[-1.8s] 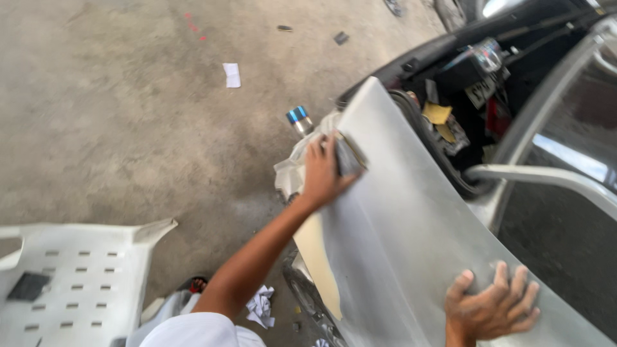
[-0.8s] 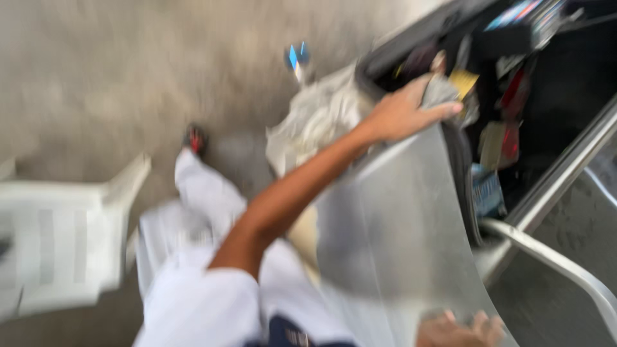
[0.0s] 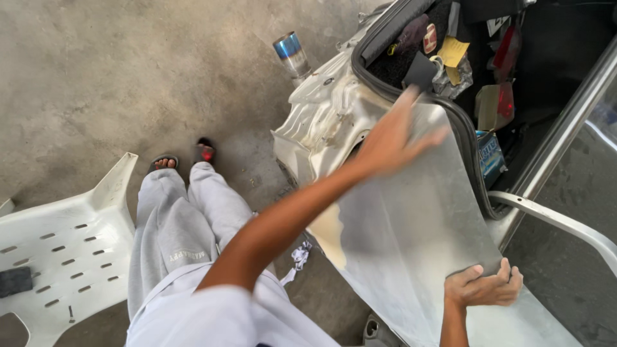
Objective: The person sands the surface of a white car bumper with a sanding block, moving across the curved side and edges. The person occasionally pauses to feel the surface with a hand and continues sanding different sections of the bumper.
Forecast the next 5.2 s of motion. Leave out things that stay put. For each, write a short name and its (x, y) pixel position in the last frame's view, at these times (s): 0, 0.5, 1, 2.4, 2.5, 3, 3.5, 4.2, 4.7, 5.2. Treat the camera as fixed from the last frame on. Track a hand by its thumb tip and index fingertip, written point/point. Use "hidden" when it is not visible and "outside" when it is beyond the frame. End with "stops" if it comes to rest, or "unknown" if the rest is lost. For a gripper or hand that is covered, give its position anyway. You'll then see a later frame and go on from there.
grey sanding block: (416, 123) (427, 89) (413, 109) (439, 86) (435, 98) (391, 158) (381, 162) (415, 101) (387, 149) (402, 128)
left hand: (442, 137)/(414, 84) (435, 106)/(422, 75) (427, 114)/(418, 78) (440, 111)/(439, 71) (438, 118)/(442, 77) (404, 173)/(403, 128) (394, 175)/(388, 140) (421, 115)/(417, 83) (407, 151)/(409, 114) (416, 142)/(416, 107)
right hand: (483, 266)/(501, 261) (481, 268)/(501, 264) (478, 269)/(497, 265) (479, 271)/(497, 270) (476, 270)/(496, 267) (478, 272)/(495, 269) (479, 271)/(499, 270) stops

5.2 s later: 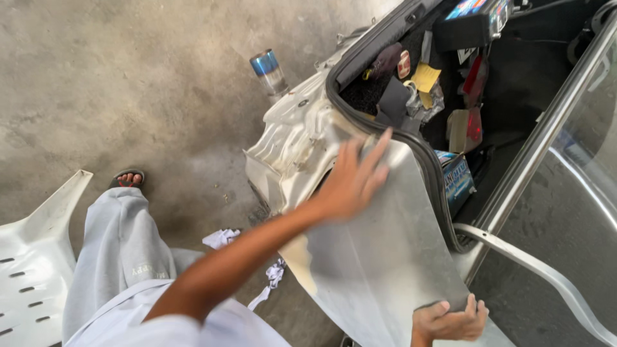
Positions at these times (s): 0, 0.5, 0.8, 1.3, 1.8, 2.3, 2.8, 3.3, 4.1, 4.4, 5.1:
grey sanding block: (371, 156) (409, 111) (395, 130) (398, 108) (358, 158) (330, 199) (319, 216) (301, 237) (336, 228) (389, 204) (348, 202)
left hand: (384, 171)/(385, 135) (416, 128)/(417, 96) (410, 150)/(410, 110) (404, 120)/(403, 92) (371, 173)/(373, 138) (342, 215)/(340, 179) (331, 232)/(330, 191) (323, 257)/(320, 212) (336, 252)/(354, 210) (361, 237)/(372, 196) (372, 218)/(365, 171)
right hand: (448, 302)/(467, 298) (451, 300)/(470, 297) (448, 298)/(469, 294) (448, 300)/(468, 295) (450, 303)/(468, 298) (450, 303)/(470, 299) (452, 310)/(474, 304) (458, 318)/(481, 310) (465, 326)/(491, 318) (464, 322)/(489, 314) (454, 314)/(479, 307)

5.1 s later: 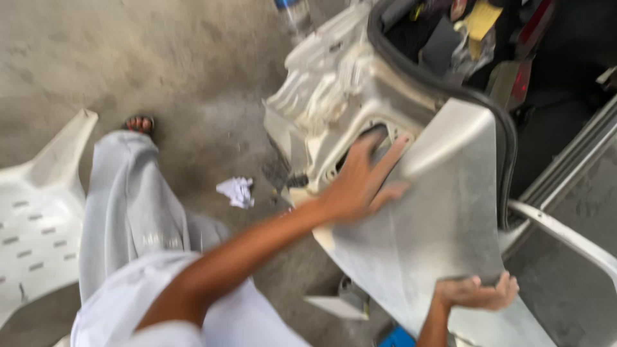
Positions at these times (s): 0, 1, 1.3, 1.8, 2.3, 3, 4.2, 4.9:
grey sanding block: (388, 166) (435, 75) (431, 90) (466, 54) (443, 93) (454, 77) (418, 112) (445, 78)
left hand: (413, 186)/(413, 130) (443, 97)/(429, 67) (457, 106)/(438, 52) (475, 84)/(461, 43) (460, 94)/(477, 40) (468, 109)/(469, 32) (437, 126)/(442, 112) (456, 90)/(442, 68)
right hand: (478, 281)/(503, 275) (477, 280)/(497, 273) (478, 280)/(498, 273) (475, 275)/(499, 270) (476, 256)/(497, 250) (475, 275)/(496, 269) (477, 271)/(496, 263) (480, 269)/(500, 263)

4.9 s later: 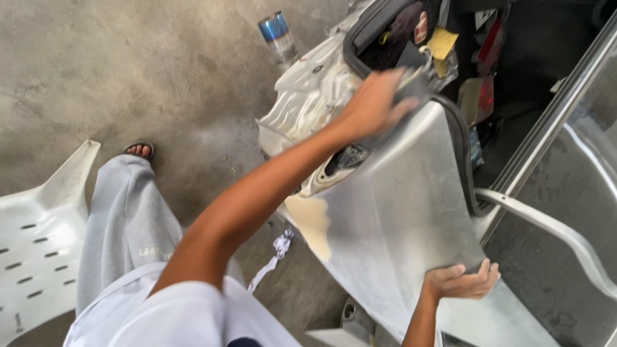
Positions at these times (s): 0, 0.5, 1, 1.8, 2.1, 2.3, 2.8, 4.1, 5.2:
grey sanding block: (409, 93) (388, 108) (402, 113) (399, 71) (311, 200) (303, 198) (323, 243) (448, 257) (447, 217)
left hand: (418, 101)/(406, 85) (401, 112)/(394, 87) (413, 122)/(413, 94) (408, 83)/(396, 64) (328, 195)/(325, 181) (320, 190)/(324, 177) (349, 247)/(351, 212) (407, 89)/(407, 83) (420, 85)/(399, 107)
right hand: (465, 265)/(484, 260) (466, 266)/(484, 262) (464, 267)/(482, 262) (462, 260)/(480, 255) (463, 258)/(483, 251) (459, 257)/(480, 254) (331, 260)/(321, 226) (428, 245)/(438, 248) (419, 185)/(435, 194)

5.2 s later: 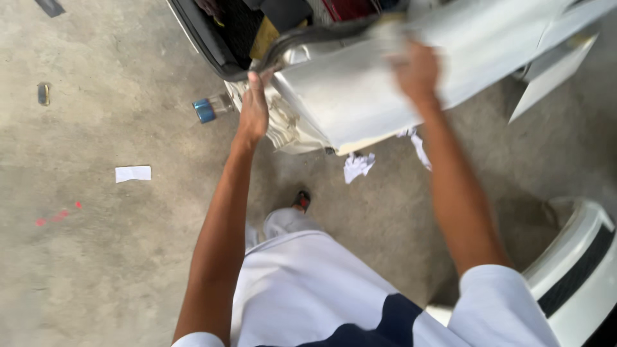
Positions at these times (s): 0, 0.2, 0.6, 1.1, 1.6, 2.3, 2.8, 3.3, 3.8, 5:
grey sanding block: (392, 39) (341, 65) (330, 65) (448, 62) (330, 103) (341, 158) (360, 252) (302, 236) (345, 157) (320, 127)
left hand: (250, 74)/(271, 68) (254, 77)/(277, 70) (256, 80)/(279, 69) (263, 85)/(273, 83) (282, 109)/(285, 89) (308, 126)/(315, 92) (291, 129)/(298, 103) (242, 152)/(252, 140) (148, 124)/(150, 119) (229, 139)/(236, 138)
right hand: (350, 63)/(365, 44) (339, 74)/(352, 46) (328, 79)/(333, 43) (446, 71)/(459, 56) (334, 96)/(337, 103) (388, 101)/(398, 101) (331, 229)/(337, 217) (304, 229)/(323, 231) (345, 136)/(356, 142) (329, 134)/(335, 145)

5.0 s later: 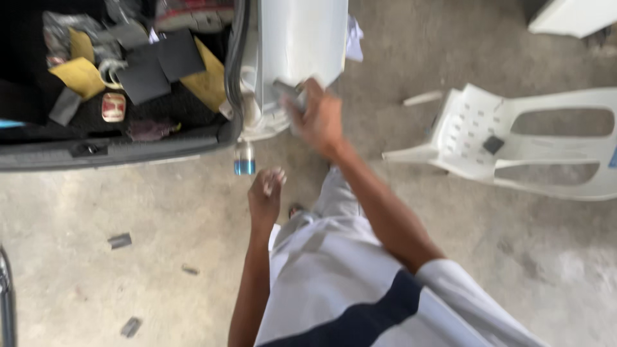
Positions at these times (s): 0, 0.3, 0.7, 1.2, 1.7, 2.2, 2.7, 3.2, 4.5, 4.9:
grey sanding block: (292, 98) (284, 97) (272, 110) (316, 82) (324, 82) (328, 38) (268, 122) (283, 115) (307, 109) (326, 177)
left hand: (271, 184)/(271, 177) (273, 174)/(274, 170) (255, 188)/(255, 182) (218, 256)/(218, 251) (243, 312)/(242, 308) (236, 298)/(234, 293) (216, 207)/(215, 201) (280, 35)/(281, 31) (315, 31)/(316, 29) (324, 35)/(323, 36)
right hand: (303, 92)/(315, 91) (292, 95)/(305, 88) (276, 121)/(283, 104) (291, 98)/(278, 90) (312, 97)/(293, 102) (306, 45)/(312, 33) (262, 131)/(265, 115) (302, 107)/(305, 94) (289, 104)/(303, 105) (307, 167)/(327, 164)

